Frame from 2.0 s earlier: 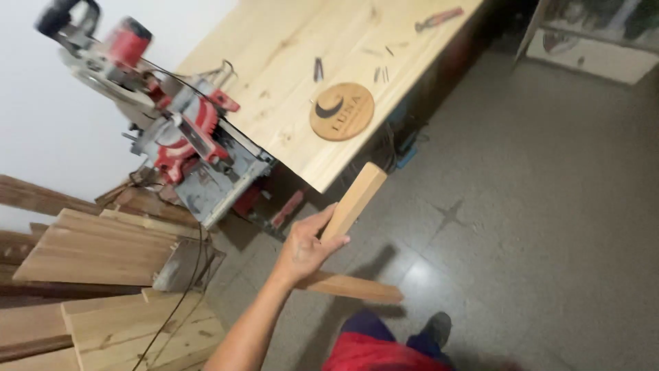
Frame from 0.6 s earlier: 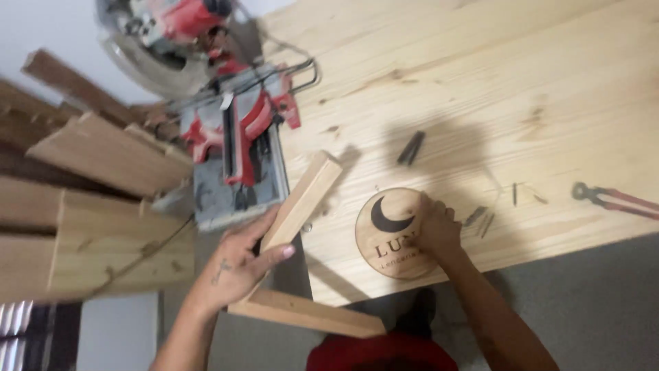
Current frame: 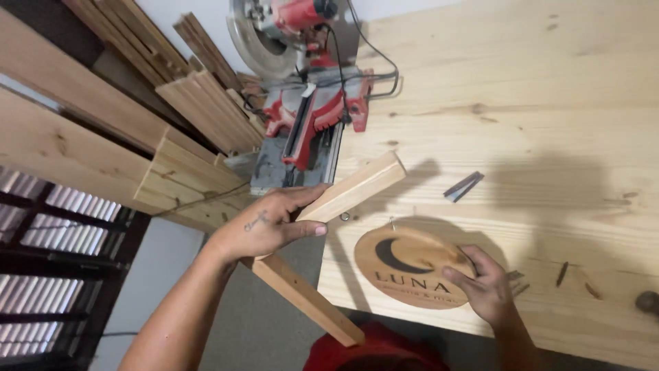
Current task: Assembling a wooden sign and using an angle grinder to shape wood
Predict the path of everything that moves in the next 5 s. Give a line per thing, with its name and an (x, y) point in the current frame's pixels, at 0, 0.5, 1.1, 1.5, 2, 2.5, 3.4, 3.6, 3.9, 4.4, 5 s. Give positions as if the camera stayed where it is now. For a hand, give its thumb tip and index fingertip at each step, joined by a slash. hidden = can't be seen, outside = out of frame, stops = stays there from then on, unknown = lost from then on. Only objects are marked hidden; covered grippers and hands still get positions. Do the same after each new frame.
L-shaped wooden bracket: (321, 211) (366, 195) (394, 191) (412, 142) (394, 71) outside outside outside outside outside outside
round wooden LUNA sign: (416, 268) (401, 246) (408, 236) (430, 233) (403, 189) (386, 158) (444, 57) (443, 41) (435, 7) (449, 12) (443, 9)
left hand: (326, 230)/(338, 183) (364, 225)/(385, 161) (385, 231)/(410, 156) (404, 190)/(389, 171) (379, 120)/(400, 54) (390, 37)/(395, 7) outside outside outside outside outside
right hand: (444, 268)/(447, 251) (449, 248)/(454, 217) (467, 231)/(463, 203) (459, 239)/(458, 201) (426, 224)/(446, 176) (334, 240)/(354, 174) (314, 142)/(322, 108) (309, 126)/(315, 100) (311, 112)/(314, 82) (302, 110)/(309, 85) (355, 122)/(360, 112)

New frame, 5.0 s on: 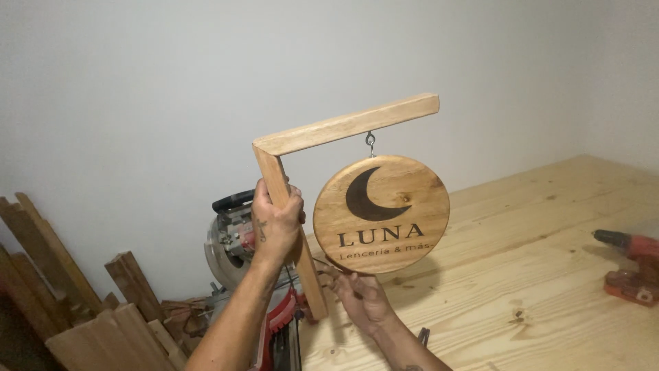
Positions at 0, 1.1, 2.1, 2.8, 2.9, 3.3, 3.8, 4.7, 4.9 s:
L-shaped wooden bracket: (290, 140) (272, 146) (274, 149) (282, 152) (282, 153) (280, 153) (280, 159) (275, 166) (275, 166)
round wooden LUNA sign: (381, 214) (376, 221) (381, 225) (384, 228) (384, 228) (379, 228) (374, 230) (380, 238) (379, 239)
left hand: (296, 191)/(288, 188) (283, 200)/(273, 199) (285, 205)/(275, 202) (289, 207)/(280, 203) (290, 208)/(280, 205) (289, 210)/(280, 206) (292, 212)/(279, 206) (287, 216)/(273, 209) (286, 217)/(272, 209)
right hand: (349, 281)/(345, 277) (361, 277)/(340, 270) (362, 281)/(341, 278) (364, 283)/(343, 279) (364, 284)/(345, 278) (358, 317)/(351, 307) (392, 324)/(390, 297) (392, 298)/(402, 276) (393, 300)/(402, 280)

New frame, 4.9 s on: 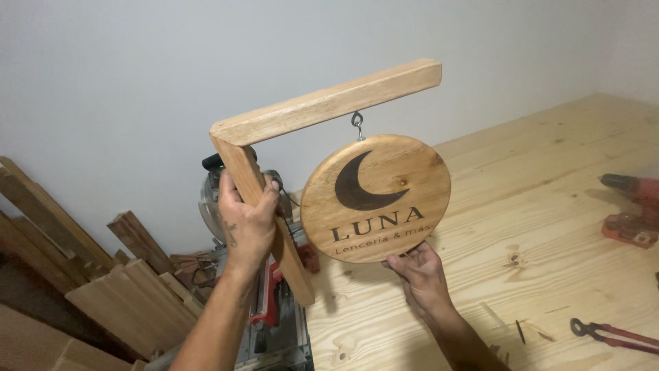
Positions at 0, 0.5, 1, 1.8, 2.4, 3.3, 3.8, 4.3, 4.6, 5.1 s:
L-shaped wooden bracket: (255, 125) (254, 126) (254, 133) (261, 139) (273, 147) (314, 271) (347, 315) (348, 323) (346, 326) (343, 330)
round wooden LUNA sign: (376, 198) (370, 199) (366, 212) (381, 208) (390, 215) (400, 341) outside outside outside outside
left hand: (272, 182)/(256, 174) (275, 182)/(252, 169) (275, 187)/(258, 175) (278, 193)/(263, 179) (287, 202)/(272, 194) (318, 316)/(306, 304) (345, 353)/(343, 346) (352, 358)/(348, 352) (347, 353)/(337, 345) (344, 359)/(334, 346)
right hand: (390, 259)/(399, 239) (401, 267)/(403, 252) (411, 241)/(399, 236) (397, 260)/(399, 236) (409, 265)/(405, 249) outside outside outside outside outside

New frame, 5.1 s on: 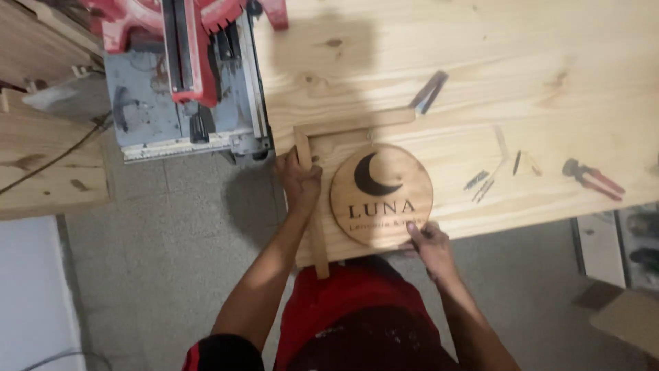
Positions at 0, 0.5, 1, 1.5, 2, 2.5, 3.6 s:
left hand: (315, 163)/(302, 144) (306, 192)/(294, 173) (316, 205)/(299, 185) (327, 212)/(315, 190) (330, 214)/(331, 204) (333, 209)/(341, 203) (400, 339)/(397, 317)
right hand: (405, 217)/(406, 230) (407, 217)/(409, 231) (404, 217)/(409, 229) (401, 221)/(408, 233) (424, 172)/(426, 157) (422, 173)/(426, 161) (487, 284)/(487, 274)

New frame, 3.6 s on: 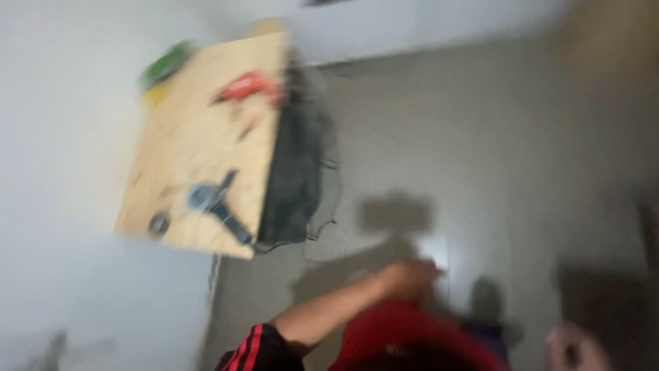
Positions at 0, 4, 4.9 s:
right hand: (552, 323)/(555, 321) outside outside

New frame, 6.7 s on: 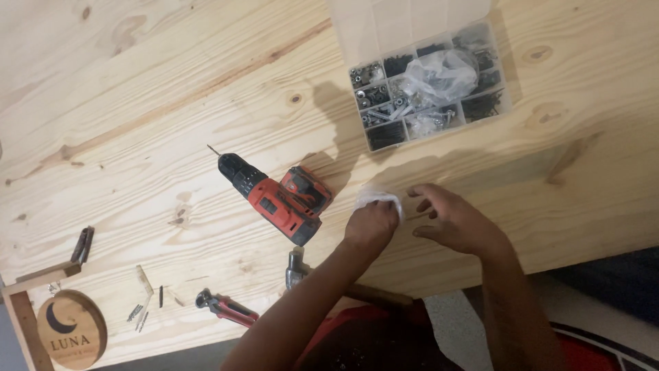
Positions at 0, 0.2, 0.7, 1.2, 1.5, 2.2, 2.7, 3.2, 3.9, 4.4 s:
small plastic bag of metal hooks: (381, 203) (380, 209) (381, 218) (371, 220) (384, 204) (384, 212) (381, 212) (384, 212) hidden hidden
small metal screw hook: hidden hidden (368, 244) (363, 260) (355, 272) (351, 254) (377, 244) (373, 253) outside outside
small metal screw hook: hidden hidden hidden hidden hidden hidden (420, 203) (426, 214) outside outside
left hand: (386, 219)/(385, 216) (383, 225)/(384, 214) (362, 244)/(370, 233) (353, 263)/(360, 254) (356, 281)/(357, 270) (345, 256)/(354, 248) (375, 239)/(376, 242) (364, 249)/(367, 251) outside outside
right hand: (408, 227)/(406, 191) (392, 223)/(390, 194) (411, 211)/(409, 205) (396, 218)/(389, 216) (376, 219)/(373, 218) (385, 228)/(389, 229) (414, 215)/(416, 207) (417, 222)/(420, 216) outside outside

